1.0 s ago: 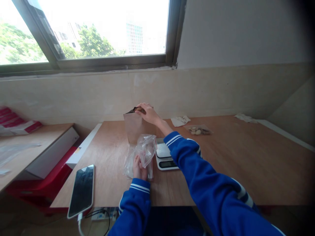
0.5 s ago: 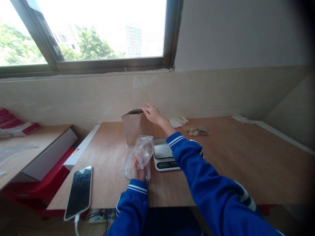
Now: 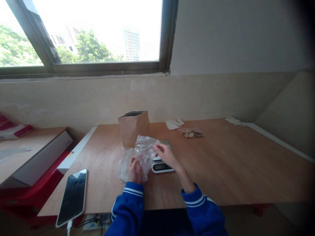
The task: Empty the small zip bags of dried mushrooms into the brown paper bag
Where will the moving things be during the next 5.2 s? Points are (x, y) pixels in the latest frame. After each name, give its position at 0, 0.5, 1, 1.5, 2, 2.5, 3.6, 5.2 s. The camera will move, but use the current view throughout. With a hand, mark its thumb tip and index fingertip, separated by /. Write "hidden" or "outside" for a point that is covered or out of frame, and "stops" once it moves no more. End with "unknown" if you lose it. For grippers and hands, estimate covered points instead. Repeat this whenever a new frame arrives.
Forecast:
clear zip bag with red seal line: (145, 151) (158, 152) (136, 160) stops
clear zip bag with red seal line: (191, 133) (191, 133) (191, 133) (191, 131) (190, 144) (167, 156) (168, 164) (150, 156)
left hand: (140, 158)/(137, 160) (146, 161)/(140, 161) (124, 167)/(118, 164) (142, 168)/(141, 157) (153, 162)/(150, 151) (167, 162)/(165, 166) (165, 164)/(167, 171) (140, 148)/(146, 146)
right hand: (154, 145)/(153, 148) (154, 165)/(156, 158) (183, 138)/(182, 136) (188, 138)/(188, 136) (203, 142)/(202, 143) (174, 162)/(173, 166) (166, 171)/(166, 177) (159, 153)/(151, 150)

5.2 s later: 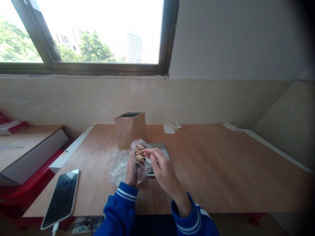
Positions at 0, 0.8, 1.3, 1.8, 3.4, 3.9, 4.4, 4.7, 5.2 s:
clear zip bag with red seal line: (141, 158) (136, 159) (139, 163) (132, 160) stops
bunch of pale dried mushroom slices: (140, 153) (135, 156) (139, 160) (135, 140) (134, 115) hidden hidden hidden hidden
bunch of tan dried mushroom slices: hidden hidden hidden hidden hidden hidden (132, 159) (128, 113) (131, 114)
left hand: (134, 150)/(141, 148) (130, 155)/(134, 152) (133, 154)/(137, 151) (128, 155)/(128, 150) (127, 156)/(128, 152) unknown
right hand: (152, 156)/(143, 152) (136, 157)/(136, 155) (135, 164)/(134, 160) (134, 145)/(134, 140) (138, 111)/(135, 113) (124, 165)/(128, 167) (132, 161)/(128, 162) (134, 116)/(130, 107) (135, 113)/(130, 111)

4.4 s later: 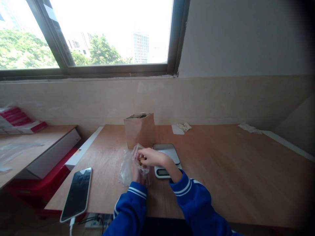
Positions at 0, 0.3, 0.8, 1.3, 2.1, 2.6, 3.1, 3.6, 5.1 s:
clear zip bag with red seal line: (140, 162) (141, 160) (141, 160) (147, 162) (138, 165) (137, 167) (141, 168) (139, 168) (137, 167)
bunch of tan dried mushroom slices: (142, 160) (138, 114) (140, 115) hidden hidden hidden hidden hidden hidden
left hand: (138, 156)/(141, 153) (137, 156)/(139, 152) (137, 156)/(139, 153) (139, 155)/(143, 155) (128, 153)/(121, 149) (145, 165)/(143, 155) (145, 154)/(144, 145) (141, 161)/(139, 155) (147, 115)/(144, 118)
right hand: (142, 162)/(138, 163) (145, 117)/(140, 108) (144, 113)/(139, 112) (148, 136)/(147, 134) (183, 162)/(179, 162) (186, 166)/(181, 163) (186, 167)/(182, 167) (186, 167)/(183, 171) (187, 166)/(185, 171)

